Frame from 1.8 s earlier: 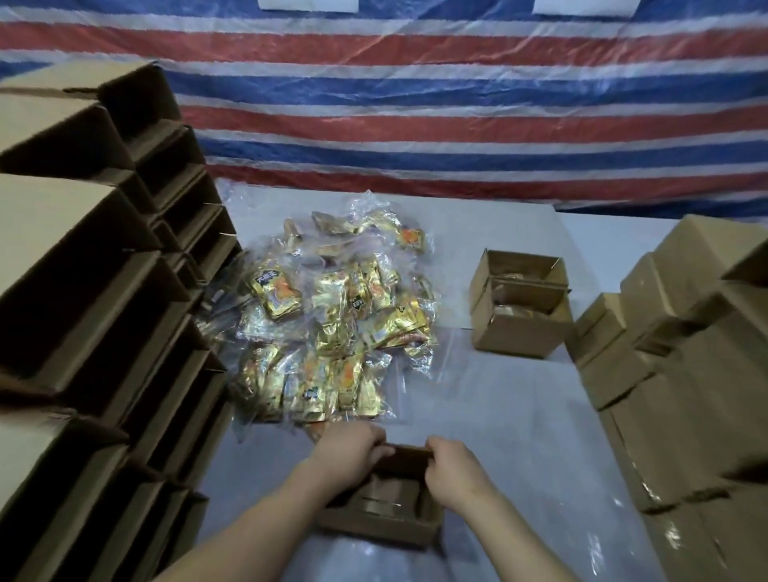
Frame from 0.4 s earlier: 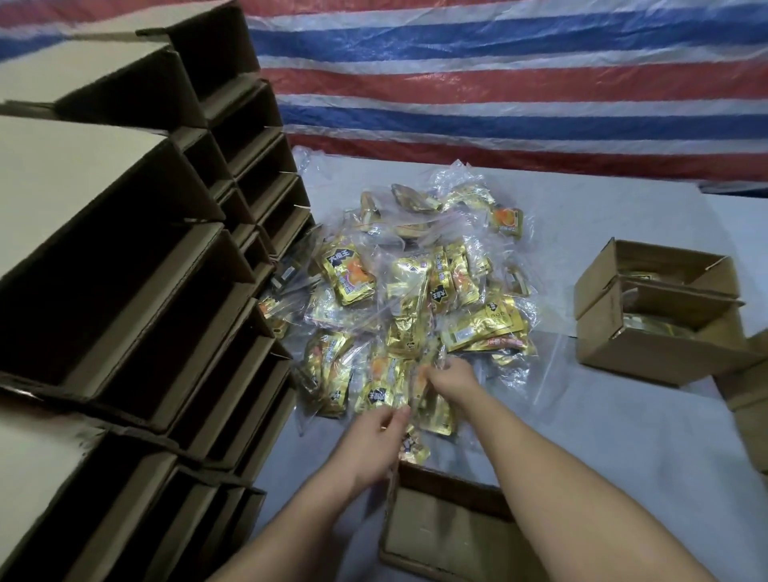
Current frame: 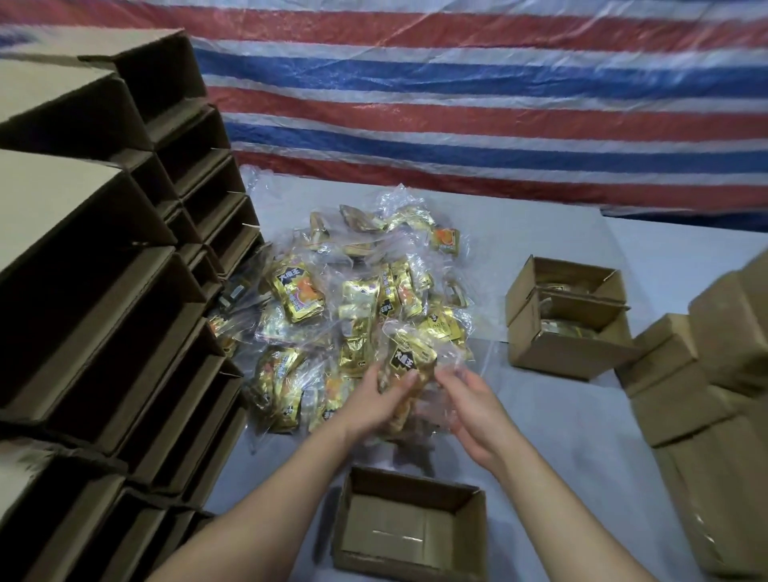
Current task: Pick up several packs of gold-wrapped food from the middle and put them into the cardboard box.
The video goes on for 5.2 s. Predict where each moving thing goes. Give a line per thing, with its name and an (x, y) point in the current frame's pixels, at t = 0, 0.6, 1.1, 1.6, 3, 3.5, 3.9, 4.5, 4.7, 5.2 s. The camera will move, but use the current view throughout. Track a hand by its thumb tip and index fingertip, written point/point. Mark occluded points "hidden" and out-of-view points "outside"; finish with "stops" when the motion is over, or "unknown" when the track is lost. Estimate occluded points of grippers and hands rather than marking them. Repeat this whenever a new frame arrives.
clear bag of gold food packs: (410, 374) (414, 343) (452, 392) (458, 453) (415, 525) (413, 535) stops
clear bag of gold food packs: (397, 412) (397, 412) (397, 412) (397, 412) (397, 412) (397, 412) (398, 397) (442, 385) (449, 370) (485, 378)
left hand: (422, 370)/(390, 354) (399, 308)/(402, 319) (460, 373)/(445, 370) (381, 450)/(380, 436) (380, 466)/(383, 480) (395, 389)/(390, 388) (415, 411)/(370, 379) (440, 387)/(444, 382) (449, 377)/(457, 357) (485, 351)/(468, 313)
right hand: (430, 371)/(422, 371) (540, 389)/(468, 385) (480, 353)/(438, 360) (437, 473)/(438, 444) (383, 541)/(369, 516) (460, 408)/(448, 420) (450, 401)/(451, 411) (471, 371)/(438, 406) (469, 365)/(429, 371) (487, 343)/(463, 336)

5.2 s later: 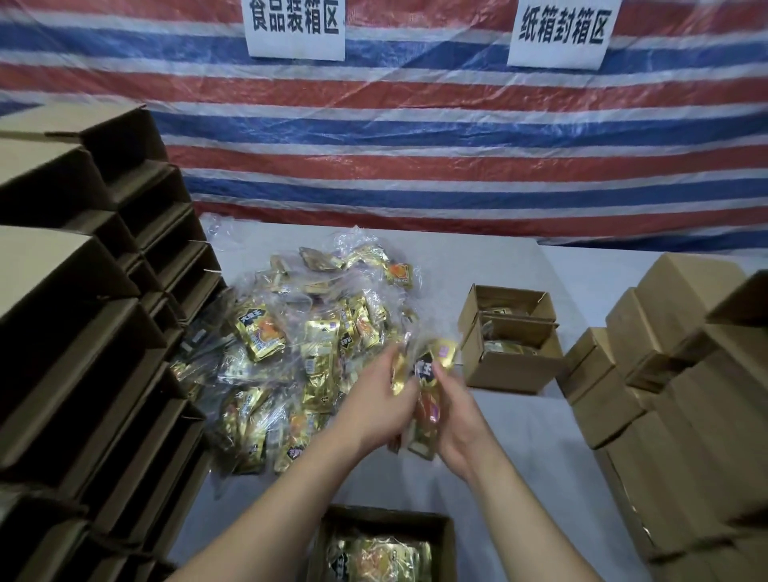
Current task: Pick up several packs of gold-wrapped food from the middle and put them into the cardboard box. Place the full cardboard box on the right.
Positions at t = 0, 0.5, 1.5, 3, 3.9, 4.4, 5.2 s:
small open cardboard box: (384, 547) (384, 547) (385, 557) (526, 407) (517, 359) stops
clear bag of gold food packs: (422, 394) (443, 424) (361, 559) (516, 354) stops
left hand: (422, 371)/(409, 339) (377, 396)/(378, 379) (341, 505)/(347, 509) (494, 374)/(466, 378) (477, 341)/(467, 341) (325, 406)/(336, 416) outside
right hand: (423, 363)/(406, 360) (438, 399)/(416, 396) (341, 581)/(348, 532) (572, 400)/(564, 398) (553, 335)/(560, 327) (399, 407)/(394, 416) (80, 271)/(101, 197)

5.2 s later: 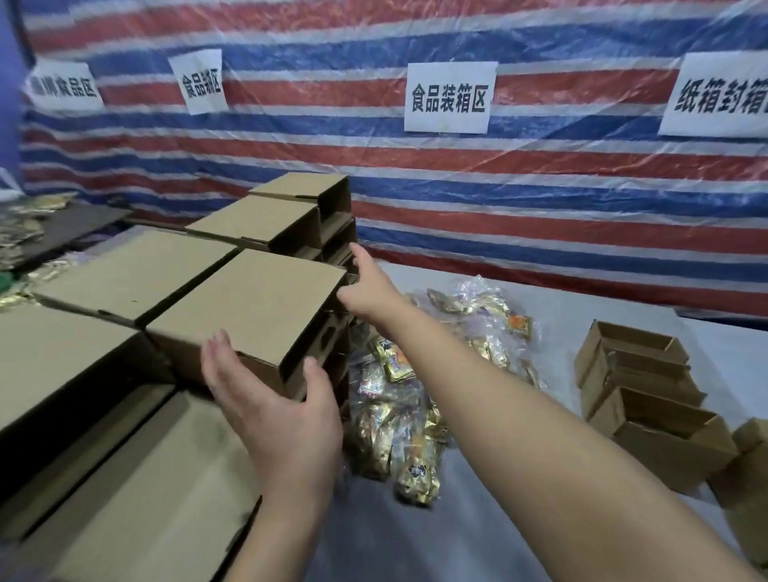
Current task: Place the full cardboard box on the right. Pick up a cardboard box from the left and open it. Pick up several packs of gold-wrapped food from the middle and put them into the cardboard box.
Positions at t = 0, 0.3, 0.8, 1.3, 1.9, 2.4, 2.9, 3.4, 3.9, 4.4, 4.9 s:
small open cardboard box: (250, 314) (264, 307) (525, 438) outside outside (488, 577) (489, 552) (491, 537) (511, 519) stops
clear bag of gold food packs: (418, 470) (418, 470) (418, 470) (418, 470) (418, 470) (425, 472) (419, 466) (424, 464) (465, 431) (498, 443) (555, 445)
left hand: (303, 360)/(217, 335) (272, 353)/(209, 324) (463, 387)/(475, 384) (451, 533)/(455, 534) (438, 478)/(433, 471) (445, 471)/(412, 447) (444, 464)/(396, 426) (439, 461)/(395, 430) (470, 427)/(441, 394) (495, 426)/(496, 434) (513, 399)/(511, 393)
right hand: (336, 293)/(348, 246) (354, 273)/(337, 256) (584, 422)/(570, 414) (542, 576)/outside (510, 523)/(521, 519) (509, 510)/(522, 541) (511, 511)/(522, 545) (513, 509)/(524, 544) (520, 437)/(513, 452) (511, 407)/(472, 424) (554, 418)/(529, 417)

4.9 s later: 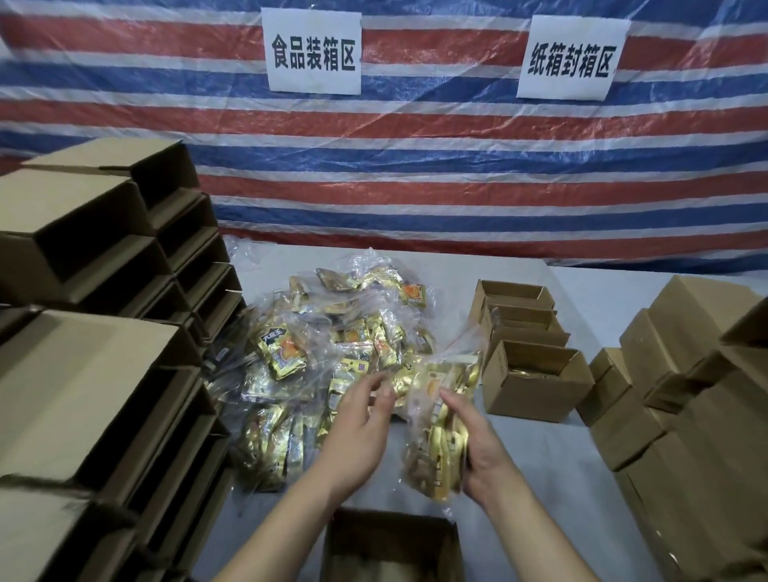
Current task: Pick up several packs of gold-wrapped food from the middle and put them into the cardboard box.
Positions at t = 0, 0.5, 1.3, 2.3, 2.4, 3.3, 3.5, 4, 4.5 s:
small open cardboard box: (391, 548) outside outside outside stops
clear bag of gold food packs: (438, 422) (406, 562) outside outside stops
clear bag of gold food packs: (344, 386) (344, 386) (344, 386) (346, 394) (346, 393) (367, 395) (386, 385) (432, 448) (457, 492)
left hand: (389, 385)/(392, 375) (339, 521)/(348, 528) (345, 543)/(352, 542) (347, 429)/(340, 430) (348, 423)/(336, 428) (379, 419)/(365, 416) (405, 414)/(383, 405) (461, 480)/(432, 452) (351, 481)/(348, 477)
right hand: (432, 397)/(411, 398) (387, 570)/(370, 535) outside (415, 436)/(418, 451) (415, 433)/(418, 446) (387, 378)/(396, 374) (405, 354)/(383, 362) (418, 437)/(408, 414) (438, 461)/(451, 429)

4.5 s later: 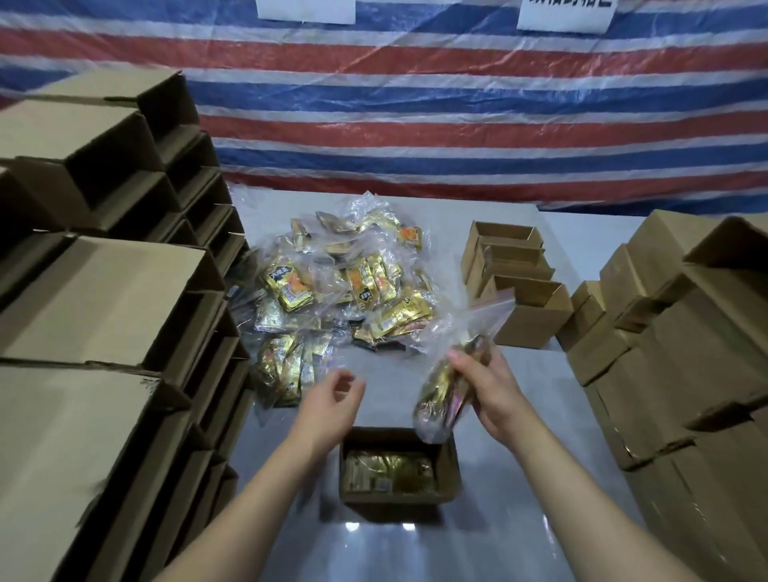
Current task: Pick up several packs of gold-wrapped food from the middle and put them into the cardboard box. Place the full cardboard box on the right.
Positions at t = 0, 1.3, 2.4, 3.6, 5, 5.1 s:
small open cardboard box: (398, 467) (401, 479) (407, 468) (536, 349) (522, 329) (522, 329)
clear bag of gold food packs: (454, 378) (374, 483) (525, 325) stops
left hand: (364, 380)/(360, 379) (355, 442)/(358, 436) (364, 434)/(361, 425) (504, 320)/(492, 336) (402, 314)/(391, 292) (414, 318)/(406, 289)
right hand: (438, 355)/(449, 334) (374, 499)/(377, 472) (429, 451)/(439, 418) (559, 336)/(580, 319) (493, 379)/(491, 366) (474, 381)/(470, 375)

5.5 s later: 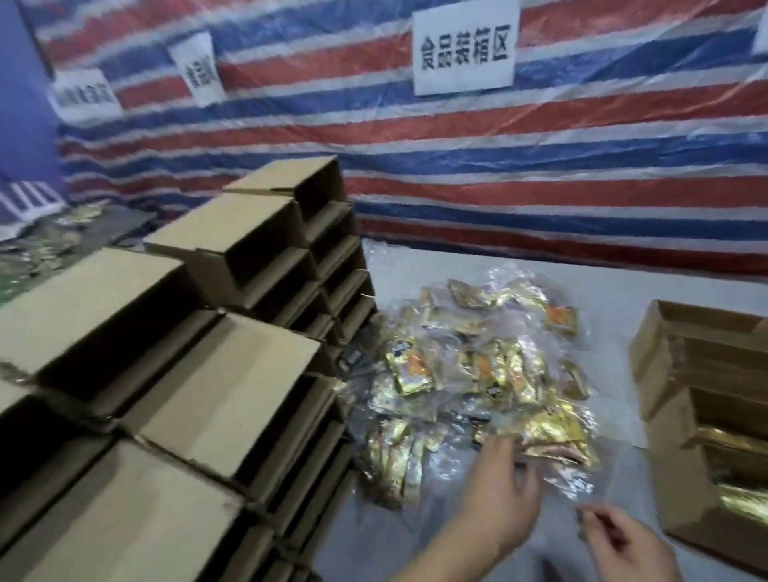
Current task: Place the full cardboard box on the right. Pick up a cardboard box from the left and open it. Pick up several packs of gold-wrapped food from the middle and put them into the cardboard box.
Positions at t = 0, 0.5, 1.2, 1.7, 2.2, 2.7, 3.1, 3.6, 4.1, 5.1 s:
small open cardboard box: (22, 438) (22, 438) (94, 425) (521, 453) outside outside outside outside outside outside
clear bag of gold food packs: (548, 428) (548, 428) (548, 428) (548, 428) (548, 428) (548, 428) (523, 430) (539, 441) (567, 458) outside
left hand: (532, 463)/(523, 441) (293, 448)/(308, 401) outside (578, 412)/(608, 392) outside/(495, 578) outside/(479, 539) (486, 574)/outside (486, 576)/outside (494, 579)/outside outside
right hand: (574, 529)/(572, 525) (314, 361)/(301, 359) (121, 339)/(122, 342) (617, 447)/(581, 395) outside (579, 542)/(587, 526) (533, 460)/(534, 385) (533, 468)/(550, 409) (554, 472)/(573, 449) outside

